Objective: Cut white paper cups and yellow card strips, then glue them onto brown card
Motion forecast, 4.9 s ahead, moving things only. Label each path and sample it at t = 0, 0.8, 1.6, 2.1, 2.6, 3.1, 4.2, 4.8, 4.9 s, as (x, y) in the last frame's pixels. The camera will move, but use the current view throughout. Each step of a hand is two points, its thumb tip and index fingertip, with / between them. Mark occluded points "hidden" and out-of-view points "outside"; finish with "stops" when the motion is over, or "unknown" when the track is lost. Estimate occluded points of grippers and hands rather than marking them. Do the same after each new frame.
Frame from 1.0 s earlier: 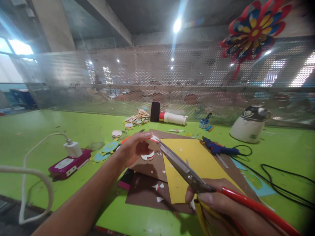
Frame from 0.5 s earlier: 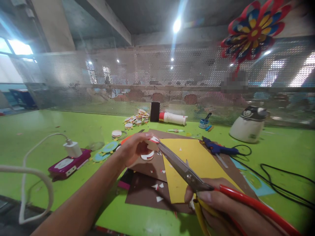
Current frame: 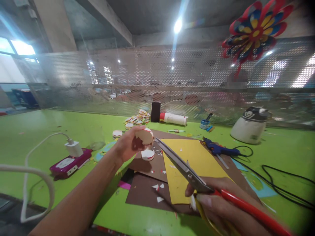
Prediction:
large red and yellow scissors: (203, 187) (203, 176) (208, 177) (209, 166) (220, 162) (207, 173) (196, 176) stops
cut white paper cup base: (146, 136) (152, 133) (159, 138) (192, 169) (171, 152) (166, 140) (159, 137) stops
left hand: (147, 129)/(150, 136) (150, 137)/(156, 123) (167, 147)/(163, 125) (182, 177)/(203, 164) (180, 163)/(177, 145) (174, 149)/(168, 132) (166, 145)/(161, 129) stops
right hand: (201, 193)/(191, 191) (198, 182)/(186, 167) (198, 174)/(192, 163) (194, 170)/(191, 158) (204, 170)/(201, 157) (194, 170)/(193, 160) (193, 178)/(191, 166) (204, 185)/(191, 169) (205, 186)/(190, 169)

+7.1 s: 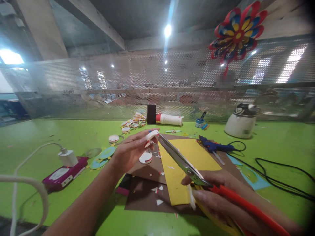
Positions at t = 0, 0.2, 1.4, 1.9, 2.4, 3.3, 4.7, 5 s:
left hand: (148, 138)/(157, 132) (145, 137)/(155, 130) (145, 131)/(160, 139) (146, 130)/(159, 139) (147, 129)/(160, 140) (152, 134)/(157, 140) stops
right hand: (194, 188)/(185, 186) (192, 189)/(184, 187) (191, 181)/(190, 191) (191, 180)/(190, 190) (188, 185)/(193, 199) (193, 183)/(187, 188) (197, 182)/(193, 198) (196, 182)/(192, 197)

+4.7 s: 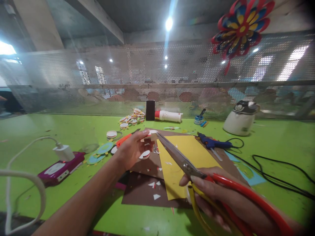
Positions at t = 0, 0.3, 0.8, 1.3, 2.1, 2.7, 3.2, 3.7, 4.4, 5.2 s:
large red and yellow scissors: (197, 174) (197, 176) (197, 175) (197, 173) (194, 180) (195, 181) stops
left hand: (150, 131)/(151, 135) (149, 131)/(153, 135) (151, 132)/(154, 137) (148, 131)/(155, 136) (150, 130)/(159, 130) (153, 133)/(159, 128) (154, 134)/(160, 128) (153, 133)/(160, 128) (153, 134)/(160, 129) (156, 137)/(159, 130)
right hand: (194, 178)/(189, 193) (194, 178)/(188, 192) (194, 179)/(191, 196) (191, 176)/(183, 188) (185, 182)/(181, 187) (181, 183)/(179, 188) (181, 183)/(178, 187) (184, 185)/(186, 196) (184, 184)/(187, 197) (185, 191)/(187, 199)

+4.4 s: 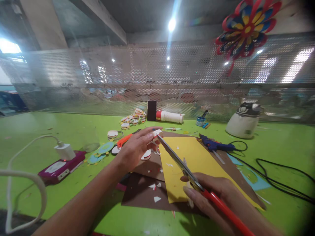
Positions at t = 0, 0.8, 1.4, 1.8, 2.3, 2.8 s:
right hand: (186, 188)/(189, 201) (187, 194)/(189, 202) (187, 188)/(191, 208) (189, 193)/(185, 201) (189, 194)/(187, 203) (188, 185)/(188, 201)

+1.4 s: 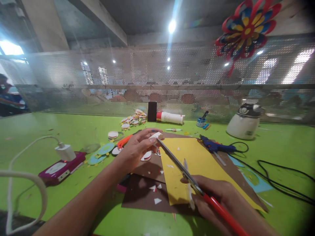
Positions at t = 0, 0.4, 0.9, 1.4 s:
right hand: (188, 190)/(192, 210) (189, 196)/(186, 203) (189, 196)/(188, 206) (189, 187)/(189, 203)

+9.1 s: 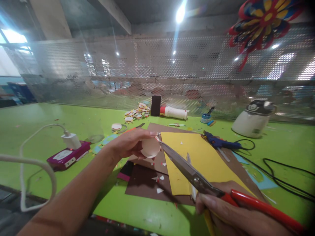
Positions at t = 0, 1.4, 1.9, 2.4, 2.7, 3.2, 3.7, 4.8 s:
large red and yellow scissors: hidden hidden hidden (212, 181) (208, 182) (203, 180) (200, 177) (201, 176)
cut white paper cup base: (151, 146) (156, 131) (157, 129) (160, 127) stops
left hand: (159, 133)/(159, 143) (153, 140)/(163, 124) (155, 141)/(163, 118) (164, 138)/(165, 118) (161, 133)/(161, 116) stops

